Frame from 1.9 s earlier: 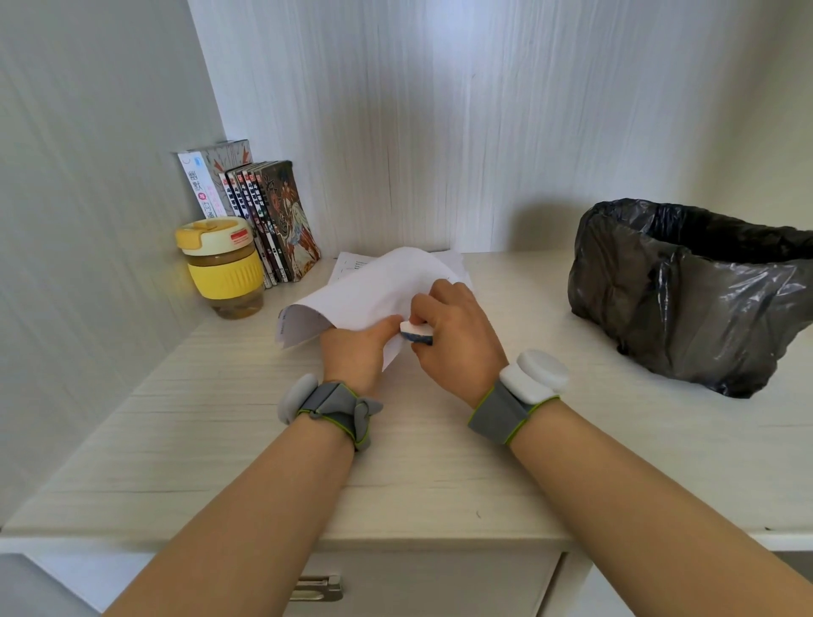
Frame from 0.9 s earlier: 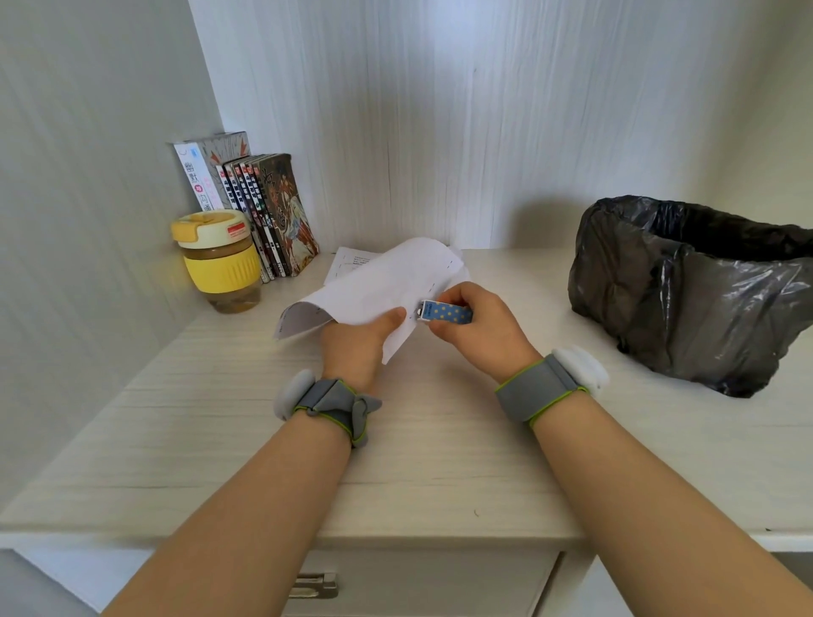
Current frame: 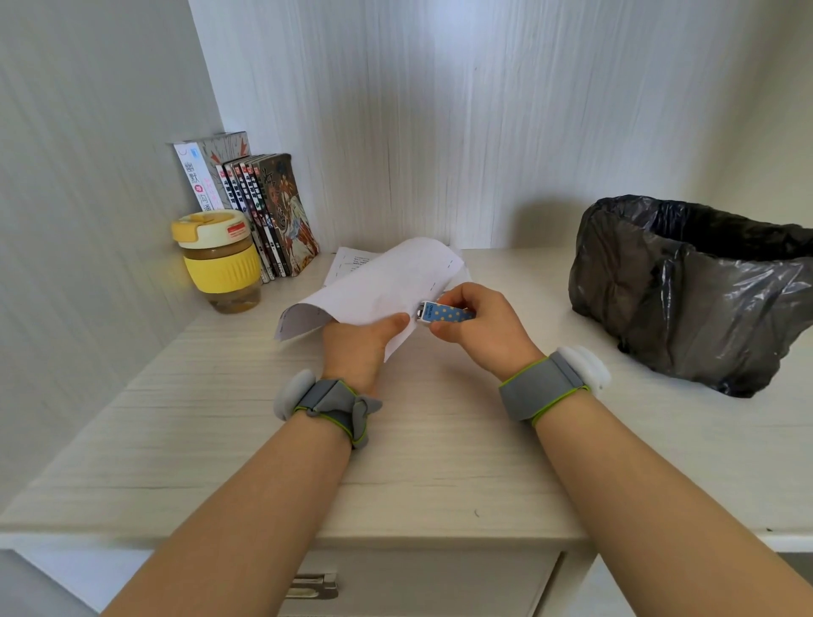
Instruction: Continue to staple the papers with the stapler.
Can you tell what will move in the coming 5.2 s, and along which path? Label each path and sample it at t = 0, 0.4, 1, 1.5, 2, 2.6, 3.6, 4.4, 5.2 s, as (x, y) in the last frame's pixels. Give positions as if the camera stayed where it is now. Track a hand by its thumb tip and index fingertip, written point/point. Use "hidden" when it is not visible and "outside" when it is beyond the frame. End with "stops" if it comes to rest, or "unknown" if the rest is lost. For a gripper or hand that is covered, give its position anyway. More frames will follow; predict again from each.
small blue and white stapler: (443, 313) (443, 313) (442, 315) (441, 316) (453, 300) (443, 312) (445, 308) (442, 315) (440, 315)
right hand: (429, 321)/(436, 310) (429, 322)/(437, 310) (428, 325)/(437, 311) (424, 325)/(435, 316) (434, 311)/(450, 298) (430, 328)/(442, 311) stops

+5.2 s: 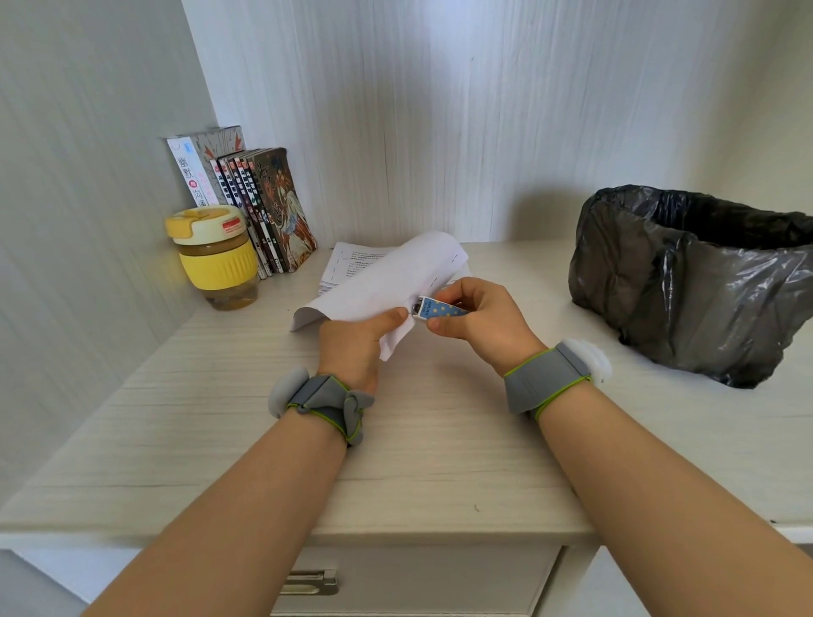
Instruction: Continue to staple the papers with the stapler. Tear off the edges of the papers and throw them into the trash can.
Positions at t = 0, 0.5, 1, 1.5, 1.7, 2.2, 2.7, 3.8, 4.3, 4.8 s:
white stapled paper sheets: (384, 284) (382, 283) (378, 281) (379, 283) (378, 285) (378, 284) (371, 283) (402, 287) (394, 284) (403, 293)
small blue and white stapler: (438, 309) (432, 309) (437, 313) (446, 313) (446, 313) (445, 314) (443, 345) (439, 359) stops
left hand: (406, 309)/(389, 283) (404, 308)/(392, 284) (405, 307)/(382, 279) (409, 309)/(387, 281) (408, 311)/(389, 283) (408, 311)/(391, 286) (396, 303)/(369, 287) (416, 315)/(402, 281) (410, 307)/(403, 286) (411, 303)/(411, 288)
right hand: (424, 322)/(436, 306) (422, 310)/(424, 302) (433, 291)/(416, 303) (439, 284)/(425, 305) (440, 284)/(426, 305) (440, 286)/(424, 307) (434, 343)/(433, 335) (427, 301)/(432, 304) (439, 303)/(428, 304) (425, 308)/(422, 303)

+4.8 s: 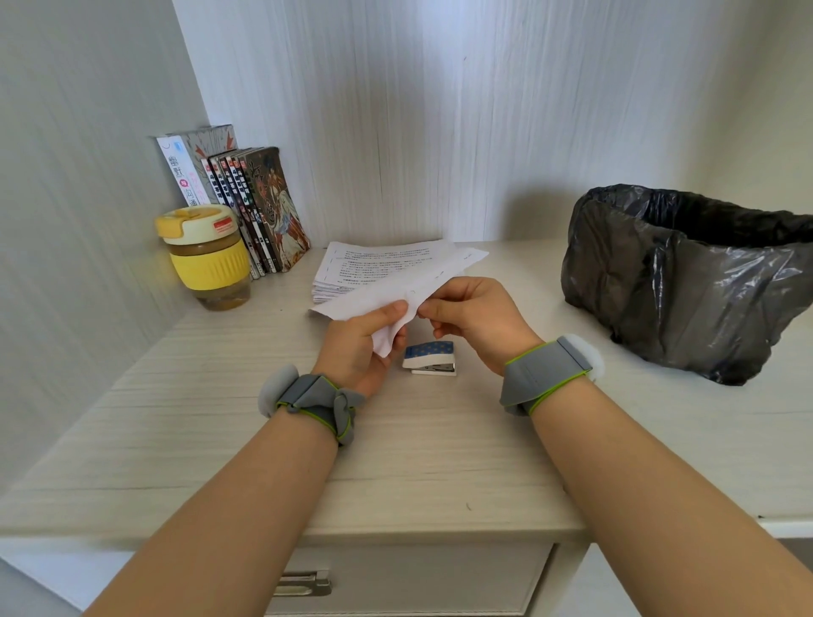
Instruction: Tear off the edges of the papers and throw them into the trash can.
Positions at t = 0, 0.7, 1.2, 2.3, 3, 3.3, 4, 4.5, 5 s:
right hand: (418, 307)/(414, 302) (419, 303)/(421, 311) (417, 306)/(412, 301) (416, 308)/(416, 310) (418, 311)/(416, 313) (413, 306)/(413, 311) (417, 309)/(416, 312) (424, 305)/(426, 316) (421, 303)/(420, 314)

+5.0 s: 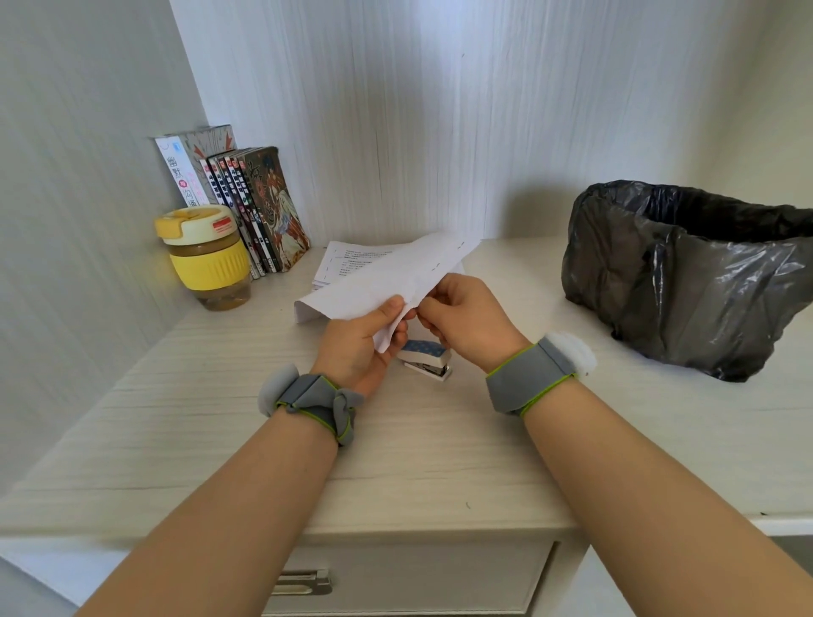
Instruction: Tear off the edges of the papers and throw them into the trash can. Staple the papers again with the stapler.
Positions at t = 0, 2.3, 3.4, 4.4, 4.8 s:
white stapled paper sheets: (387, 281) (373, 293) (386, 294) (357, 288) (353, 285)
small blue and white stapler: (426, 357) (426, 357) (426, 357) (423, 360) (431, 341)
left hand: (399, 295)/(407, 289) (408, 311)/(386, 304) (407, 311)/(402, 292) (385, 297)/(385, 289) (384, 310)/(388, 301)
right hand: (420, 302)/(419, 313) (636, 171)/(648, 172) (435, 288)/(444, 290) (389, 331)/(433, 340) (420, 327)/(424, 331)

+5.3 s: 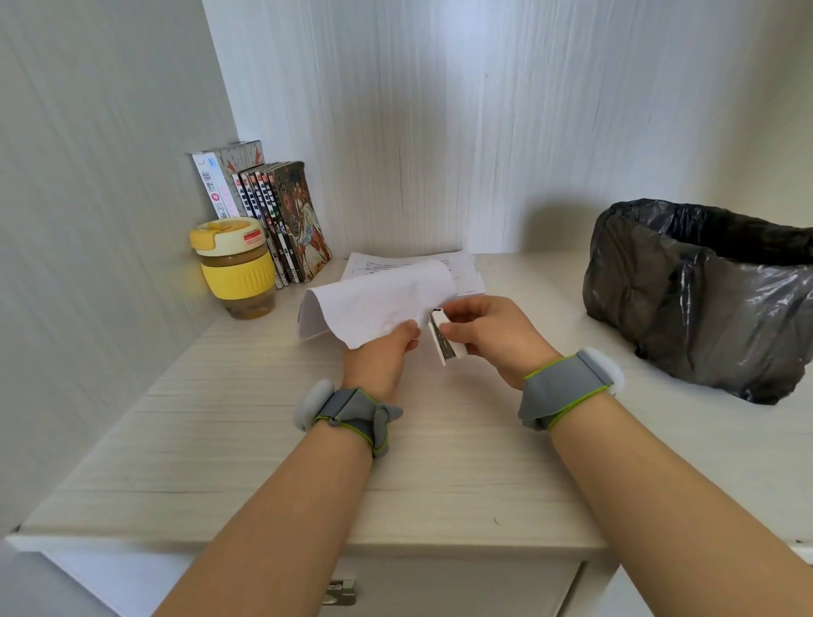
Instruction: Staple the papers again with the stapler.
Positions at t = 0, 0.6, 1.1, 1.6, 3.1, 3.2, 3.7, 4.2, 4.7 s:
small blue and white stapler: (446, 335) (439, 332) (439, 325) (442, 325) (437, 323) (435, 323) (445, 327) (444, 338) (445, 315)
left hand: (421, 320)/(413, 308) (410, 314)/(406, 305) (406, 314)/(401, 314) (411, 314)/(389, 310) (409, 316)/(402, 319) (408, 315)/(397, 314) (405, 314)/(391, 313) (404, 315)/(404, 309) (408, 316)/(403, 323)
right hand: (438, 328)/(434, 312) (432, 336)/(429, 313) (426, 330)/(428, 307) (429, 331)/(432, 310) (426, 316)/(430, 303) (425, 315)/(430, 301) (435, 309)/(428, 303) (432, 317)/(429, 319) (441, 328)/(440, 308)

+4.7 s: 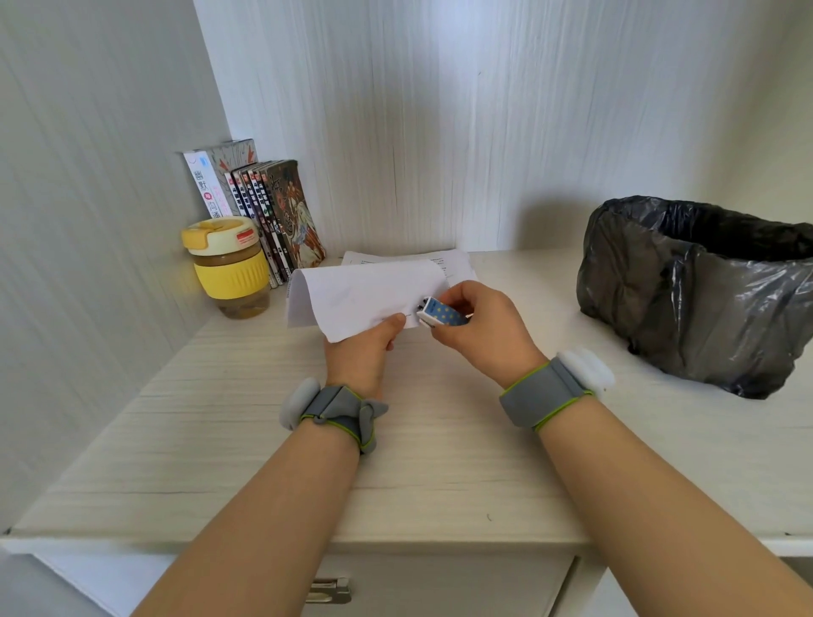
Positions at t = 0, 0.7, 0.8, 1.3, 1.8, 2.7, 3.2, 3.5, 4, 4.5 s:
small blue and white stapler: (440, 313) (437, 319) (438, 318) (438, 319) (437, 323) (442, 319) (437, 323) (433, 324) (432, 323) (458, 308)
left hand: (402, 314)/(397, 322) (403, 317)/(387, 331) (403, 317)/(387, 332) (406, 318)/(393, 339) (403, 318)/(386, 323) (404, 317)/(396, 331) (406, 318)/(400, 332) (407, 316)/(400, 324) (404, 316)/(398, 320) (417, 320)/(402, 333)
right hand: (435, 326)/(434, 306) (451, 321)/(438, 311) (451, 321)/(438, 313) (443, 322)/(436, 311) (439, 327)/(431, 314) (439, 332)/(434, 313) (436, 331)/(433, 317) (428, 334)/(431, 322) (425, 332)/(431, 323) (454, 319)/(448, 301)

